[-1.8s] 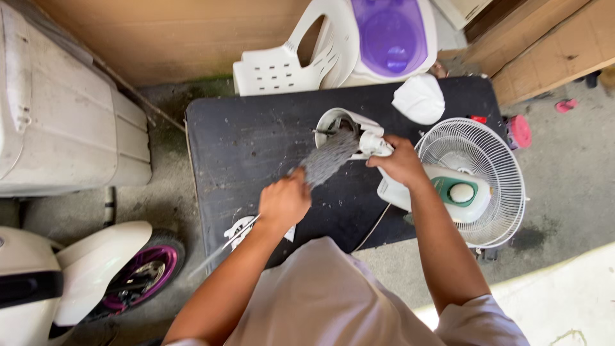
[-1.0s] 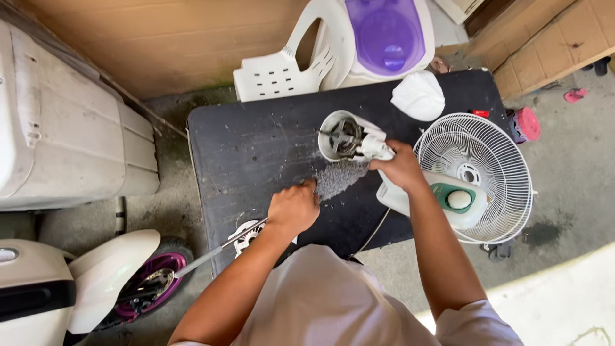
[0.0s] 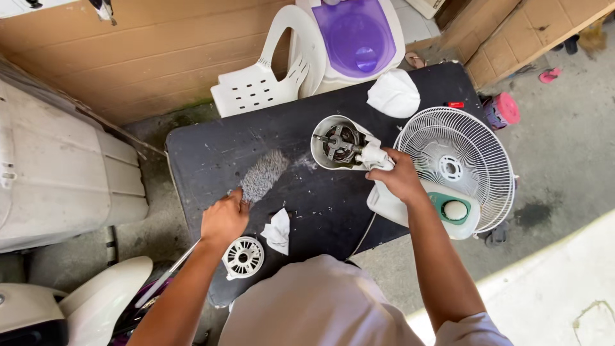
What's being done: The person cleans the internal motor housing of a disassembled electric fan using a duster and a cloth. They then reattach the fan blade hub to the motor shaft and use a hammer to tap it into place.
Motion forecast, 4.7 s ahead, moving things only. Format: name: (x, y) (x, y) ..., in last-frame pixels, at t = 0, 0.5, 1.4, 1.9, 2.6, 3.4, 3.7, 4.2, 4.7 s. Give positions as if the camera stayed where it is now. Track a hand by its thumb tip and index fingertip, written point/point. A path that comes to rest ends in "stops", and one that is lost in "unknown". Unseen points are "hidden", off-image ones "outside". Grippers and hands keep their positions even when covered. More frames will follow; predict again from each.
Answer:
grey fluffy duster with metal handle: (240, 197) (248, 191) (272, 186) (289, 185) (272, 161) (206, 160) (247, 160) (217, 183) (216, 228)
white fan body with motor and base: (382, 167) (391, 173) (395, 175) (397, 172) (389, 174) (384, 190) (405, 189) (423, 192) (463, 188)
left hand: (242, 203)/(237, 199) (252, 195)/(245, 182) (278, 193)/(278, 183) (297, 187)/(302, 178) (288, 159)/(287, 155) (207, 173)/(203, 151) (237, 185)/(231, 167) (214, 220)/(212, 221) (223, 270)/(219, 269)
right hand: (369, 176)/(370, 157) (377, 179)/(386, 155) (378, 181)/(383, 159) (382, 179)/(389, 157) (375, 183)/(381, 161) (374, 199)/(375, 183) (407, 200)/(406, 175) (439, 203)/(428, 185) (488, 200)/(472, 190)

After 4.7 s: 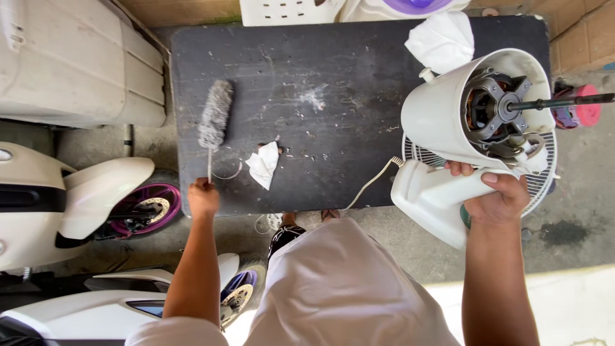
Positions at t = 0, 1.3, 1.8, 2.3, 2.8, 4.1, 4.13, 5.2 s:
white fan body with motor and base: (466, 159) (388, 146) (373, 136) (379, 140) (375, 146) (373, 127) (373, 126) (360, 122)
small crumpled white cloth: (262, 164) (261, 157) (234, 174) (233, 180) (233, 180) (233, 180) (233, 180) (253, 171)
left hand: (210, 181)/(208, 179) (264, 173)/(252, 161) (255, 180)/(252, 171) (280, 167)/(282, 161) (286, 168)/(287, 162) (311, 156)/(312, 153) (313, 154)/(314, 151) (250, 171)/(246, 168)
right hand: (491, 181)/(476, 164) (388, 159)/(391, 148) (370, 146)/(378, 134) (372, 151)/(381, 140) (365, 156)/(377, 146) (365, 149)/(396, 133) (366, 150)/(395, 134) (307, 178)/(301, 181)

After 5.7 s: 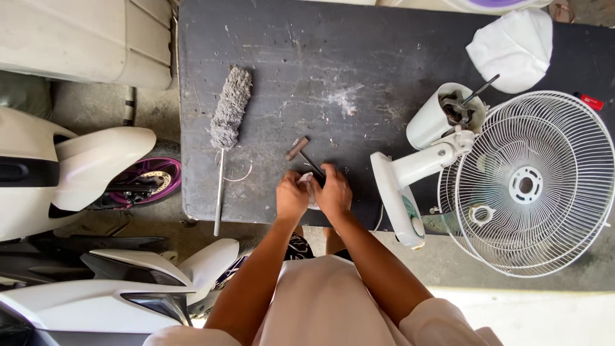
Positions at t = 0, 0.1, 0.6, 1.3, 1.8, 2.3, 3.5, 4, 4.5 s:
grey fluffy duster with metal handle: (225, 140) (225, 140) (231, 150) (293, 193) (207, 89) (261, 85) (247, 152) (229, 19) (198, 103)
small crumpled white cloth: (309, 187) (303, 190) (310, 178) (463, 198) (474, 229) (481, 233) (475, 242) (469, 281) (387, 213)
small rusty T-shaped hammer: (300, 151) (299, 156) (310, 163) (489, 171) (503, 207) (512, 215) (491, 211) (488, 250) (393, 185)
left hand: (304, 181)/(299, 181) (296, 182)/(291, 184) (227, 190)/(221, 192) (253, 218)/(253, 216) (196, 134)/(197, 138) (247, 128)/(244, 130) (234, 177)/(240, 171) (242, 78)/(239, 83) (226, 146)/(224, 150)
right hand: (309, 179)/(324, 169) (305, 180)/(319, 168) (309, 188)/(317, 185) (464, 200)/(453, 196) (471, 231)/(459, 232) (472, 233)/(467, 224) (470, 231)/(453, 241) (471, 271)/(462, 279) (376, 218)/(372, 216)

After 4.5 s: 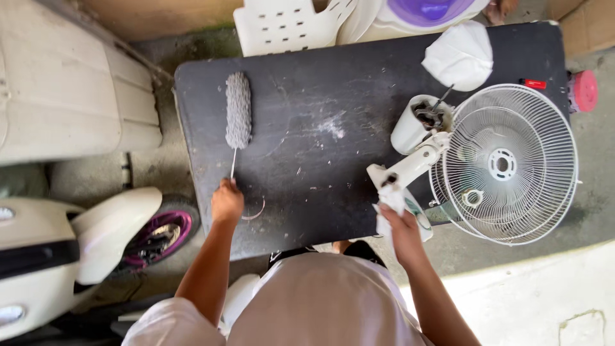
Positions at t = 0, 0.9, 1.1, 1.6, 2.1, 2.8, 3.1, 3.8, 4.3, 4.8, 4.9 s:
white fan body with motor and base: (415, 163) (415, 163) (415, 163) (415, 163) (415, 163) (415, 163) (455, 167) (437, 158) (436, 178) (456, 181) (455, 180)
round white slotted motor cover: hidden (265, 256) (265, 256) (265, 256) (230, 216) (330, 226) (310, 207) (392, 188) outside outside outside
small crumpled white cloth: (390, 207) (281, 173) (331, 186) stops
small rusty T-shaped hammer: (389, 181) (272, 135) (292, 124) stops
left hand: (233, 179)/(232, 183) (303, 317)/(297, 316) (299, 306)/(295, 305) (254, 243)/(246, 238) (234, 219)/(227, 205) (302, 226)/(295, 215) (290, 205)/(285, 192) (343, 185)/(338, 166) (529, 148)/(539, 115) (476, 173)/(471, 147) (473, 174)/(469, 148)
right hand: (386, 209)/(382, 209) (288, 193)/(286, 174) (300, 218)/(297, 212) (371, 272)/(370, 262) (394, 270)/(395, 261) (400, 242)/(395, 240) (437, 216)/(439, 226) (425, 149)/(433, 136) (417, 180)/(425, 160) (437, 188)/(442, 171) (437, 188)/(441, 172)

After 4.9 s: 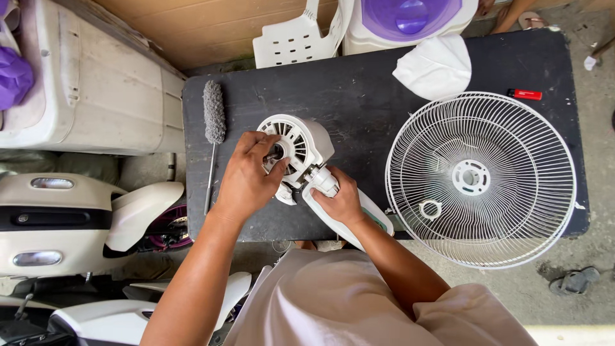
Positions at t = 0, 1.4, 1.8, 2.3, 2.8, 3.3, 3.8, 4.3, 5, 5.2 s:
white fan body with motor and base: (323, 181) (316, 192) (311, 193) (318, 191) (332, 189) (354, 183) (362, 178) (353, 181) (358, 185) (358, 183)
round white slotted motor cover: (284, 145) (300, 152) (287, 159) (287, 160) (283, 171) (288, 169) (287, 175) (297, 168) (307, 164) (310, 157)
left hand: (285, 163)/(278, 138) (292, 173)/(281, 148) (283, 178)/(278, 156) (292, 179)/(290, 163) (305, 185)/(284, 159) (299, 178)/(284, 154) (277, 167)/(286, 151) (301, 164)/(295, 144) (345, 172)/(288, 161) (347, 171)/(289, 153)
right hand: (312, 189)/(320, 175) (317, 195)/(322, 178) (313, 196)/(318, 179) (313, 194)/(319, 177) (337, 173)/(332, 158) (320, 140)/(308, 131) (320, 135)/(315, 131) (342, 133)/(317, 138) (356, 134)/(330, 141) (352, 132)/(329, 139)

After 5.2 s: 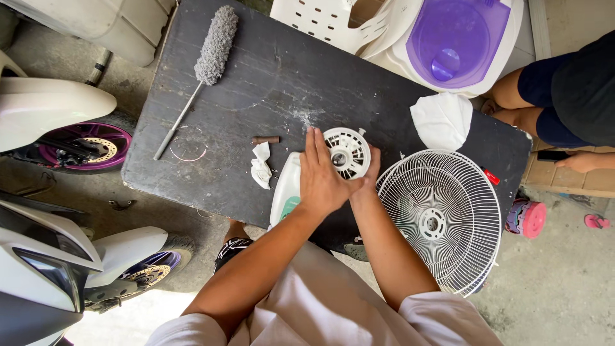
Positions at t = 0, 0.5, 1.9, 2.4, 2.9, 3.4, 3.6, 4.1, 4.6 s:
white fan body with motor and base: (322, 180) (322, 177) (308, 169) (318, 170) (326, 179) (330, 182) (330, 181) (326, 183) (324, 182)
round white slotted motor cover: (344, 154) (344, 153) (332, 144) (341, 148) (348, 156) (346, 159) stops
left hand: (361, 181)/(314, 133) (362, 177)/(318, 131) (264, 170)/(267, 165) (273, 167)/(273, 163) (332, 137)/(333, 129) (353, 142)/(357, 138) stops
right hand: (370, 143)/(346, 136) (370, 122)/(343, 126) (337, 125)/(327, 117) (356, 135)/(342, 121) (359, 136)/(351, 128) (360, 139)/(355, 129) stops

